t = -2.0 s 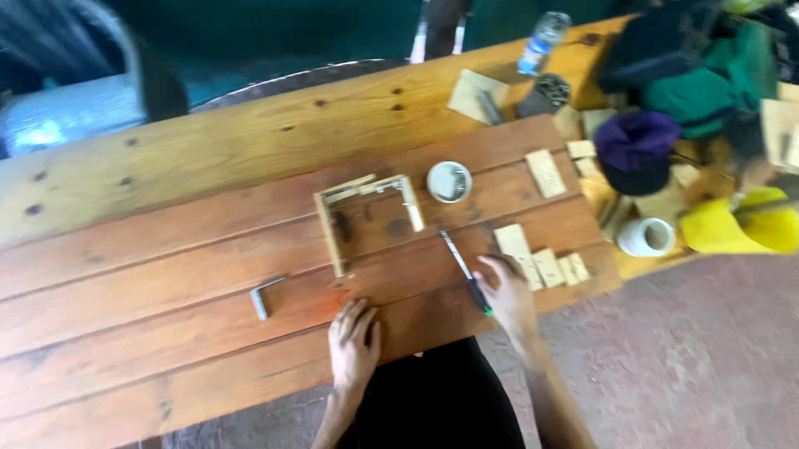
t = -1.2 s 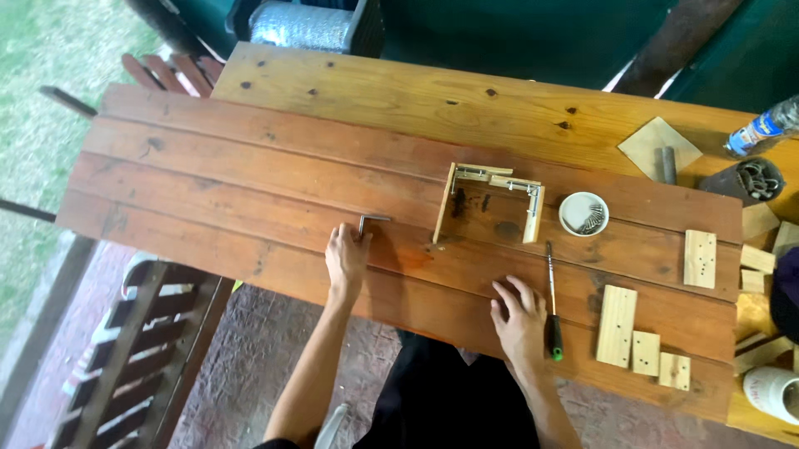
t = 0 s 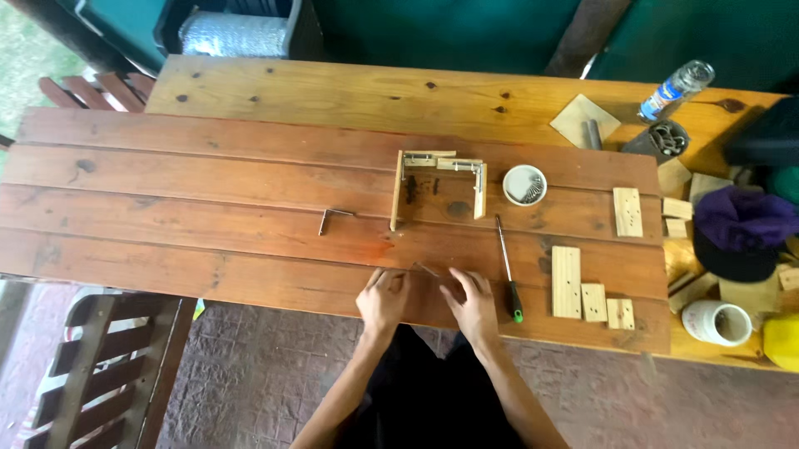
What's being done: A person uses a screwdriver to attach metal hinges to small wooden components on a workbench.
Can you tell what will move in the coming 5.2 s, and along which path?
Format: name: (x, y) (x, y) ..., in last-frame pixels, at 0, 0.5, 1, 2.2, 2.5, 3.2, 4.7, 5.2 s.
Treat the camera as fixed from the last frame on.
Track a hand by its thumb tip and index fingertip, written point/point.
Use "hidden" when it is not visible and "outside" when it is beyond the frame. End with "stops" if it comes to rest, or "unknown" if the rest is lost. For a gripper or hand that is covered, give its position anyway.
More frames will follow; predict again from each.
metal L-shaped bracket: (422, 267) (443, 246) (445, 245) (445, 245) (445, 245) (422, 265) (427, 248) (428, 249)
wooden block with drilled holes: (628, 212) (628, 212) (628, 212) (628, 212) (627, 209) (472, 245) (433, 254) (433, 256)
left hand: (407, 273)/(404, 274) (430, 255)/(427, 256) (433, 268)/(425, 248) (432, 270)/(428, 248) (433, 270)/(428, 248) (407, 263)/(408, 260) (422, 251)/(419, 242) (422, 250)/(420, 244)
right hand: (443, 287)/(448, 270) (458, 260)/(458, 258) (458, 269)/(468, 251) (600, 239)/(616, 232) (618, 229)/(646, 224) (491, 255)/(497, 243) (441, 270)/(440, 249) (441, 271)/(441, 249)

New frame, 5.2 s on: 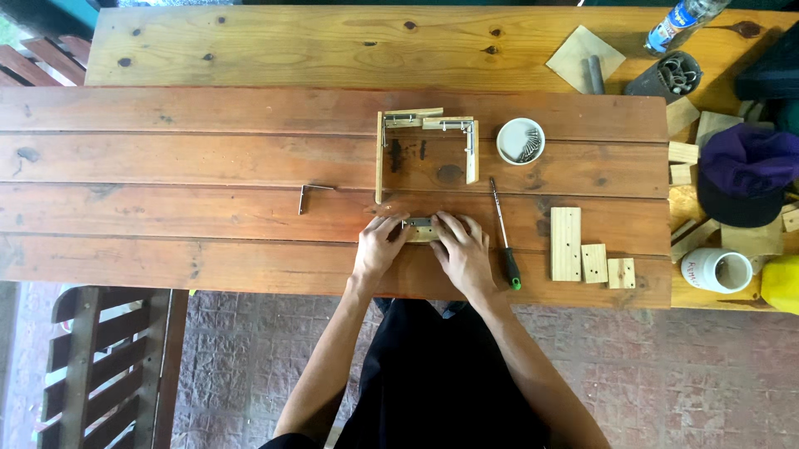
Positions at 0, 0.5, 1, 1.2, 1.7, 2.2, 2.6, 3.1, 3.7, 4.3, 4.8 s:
right hand: (432, 244)/(431, 220) (527, 175)/(527, 165) (519, 152)/(516, 149) (521, 151)/(517, 148) (527, 141)/(524, 137) (519, 158)/(522, 145) (414, 219)/(407, 208) (416, 224)/(413, 211) (417, 228)/(407, 209) (410, 230)/(412, 225) (408, 228)/(411, 224)

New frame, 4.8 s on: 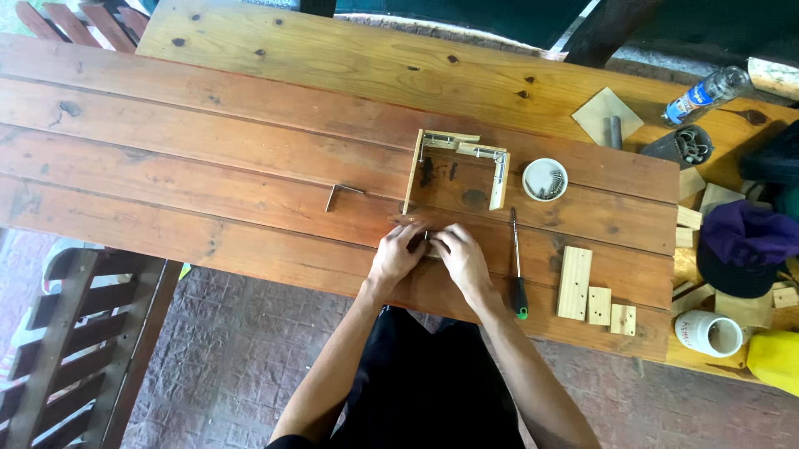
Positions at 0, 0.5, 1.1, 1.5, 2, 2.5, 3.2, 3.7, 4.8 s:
wooden block with drilled holes: (434, 248) (436, 247) (435, 247) (435, 247) (434, 247) (433, 247) (446, 249) stops
right hand: (430, 242)/(433, 238) (427, 247)/(435, 227) (433, 240)/(435, 236) (428, 241)/(436, 224) (429, 240)/(435, 239) (427, 239)/(435, 238) (497, 288)/(519, 271) (548, 193)/(548, 190) (513, 229)/(516, 206)

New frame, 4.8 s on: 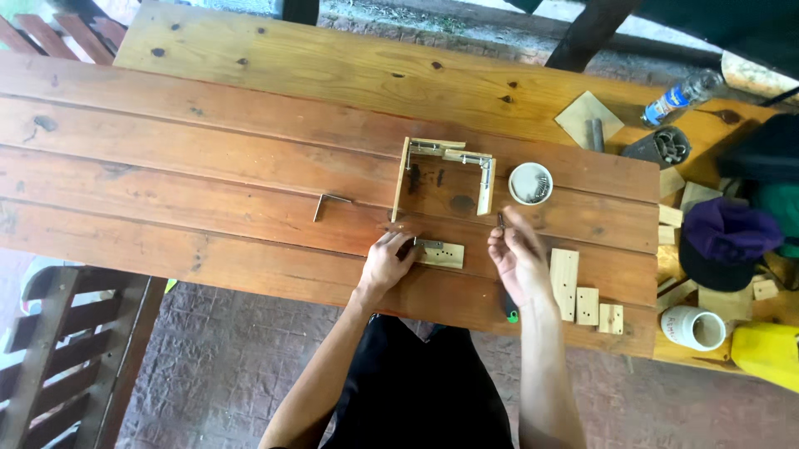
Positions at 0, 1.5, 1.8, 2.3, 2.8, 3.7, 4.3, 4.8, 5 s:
black and green screwdriver: (507, 281) (507, 281) (507, 281) (507, 281) (507, 281) (507, 281) (535, 267) (479, 258) (472, 248)
right hand: (506, 232)/(508, 209) (514, 188)/(517, 189) (445, 240)/(442, 226) (445, 245)/(438, 239) (444, 245)/(445, 243) (442, 254)/(451, 242) (529, 294)/(541, 277) (478, 260)/(501, 249) (473, 252)/(493, 240)

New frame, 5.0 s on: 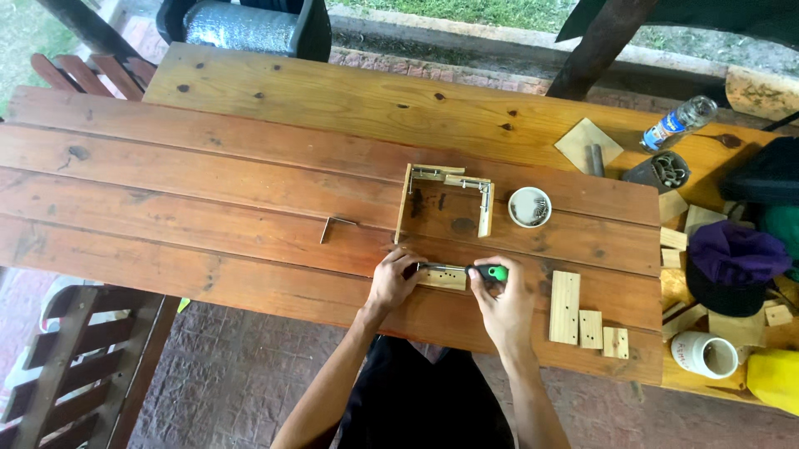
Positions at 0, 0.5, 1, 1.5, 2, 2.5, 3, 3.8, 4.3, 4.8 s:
black and green screwdriver: (469, 269) (469, 267) (442, 254) (432, 257) (438, 251) (453, 258) (457, 243) (430, 245) stops
left hand: (426, 272)/(428, 260) (425, 272)/(427, 263) (427, 271)/(424, 266) (428, 269)/(427, 262) (428, 267)/(422, 266) (418, 272)/(415, 271) (425, 268)/(422, 264) (425, 268)/(424, 261) (424, 272)/(425, 263) (423, 273)/(424, 268)
right hand: (471, 273)/(489, 262) (472, 270)/(483, 259) (421, 246)/(435, 244) (432, 247)/(414, 242) (438, 227)/(431, 246) (455, 249)/(444, 266) (444, 223)/(438, 248) (411, 238)/(422, 254) (424, 244)/(409, 260) (428, 235)/(427, 254)

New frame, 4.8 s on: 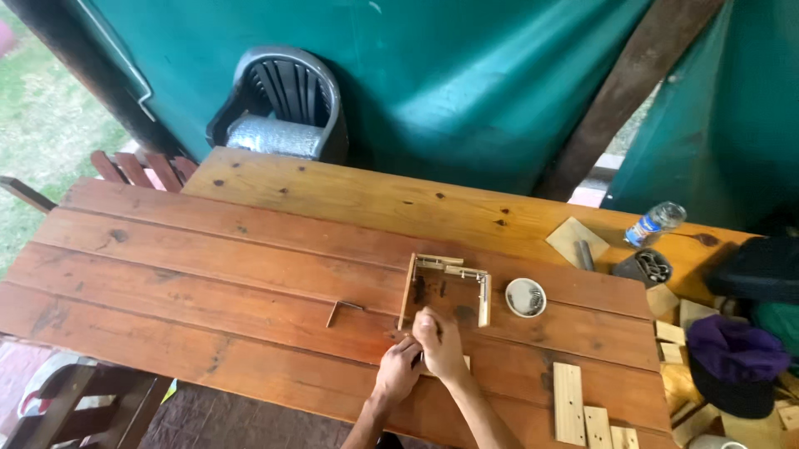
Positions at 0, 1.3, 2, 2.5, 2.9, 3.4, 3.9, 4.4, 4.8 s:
black and green screwdriver: (432, 337) (445, 335) (447, 338) (439, 334) (450, 333) (447, 330) (448, 326) (443, 336) (441, 331)
right hand: (430, 321)/(429, 340) (444, 311)/(440, 339) (432, 324)/(434, 348) (425, 317)/(428, 340) (444, 310)/(438, 336) (440, 307)/(434, 336) (441, 299)/(447, 327) (436, 314)/(439, 342) (432, 317)/(436, 338)

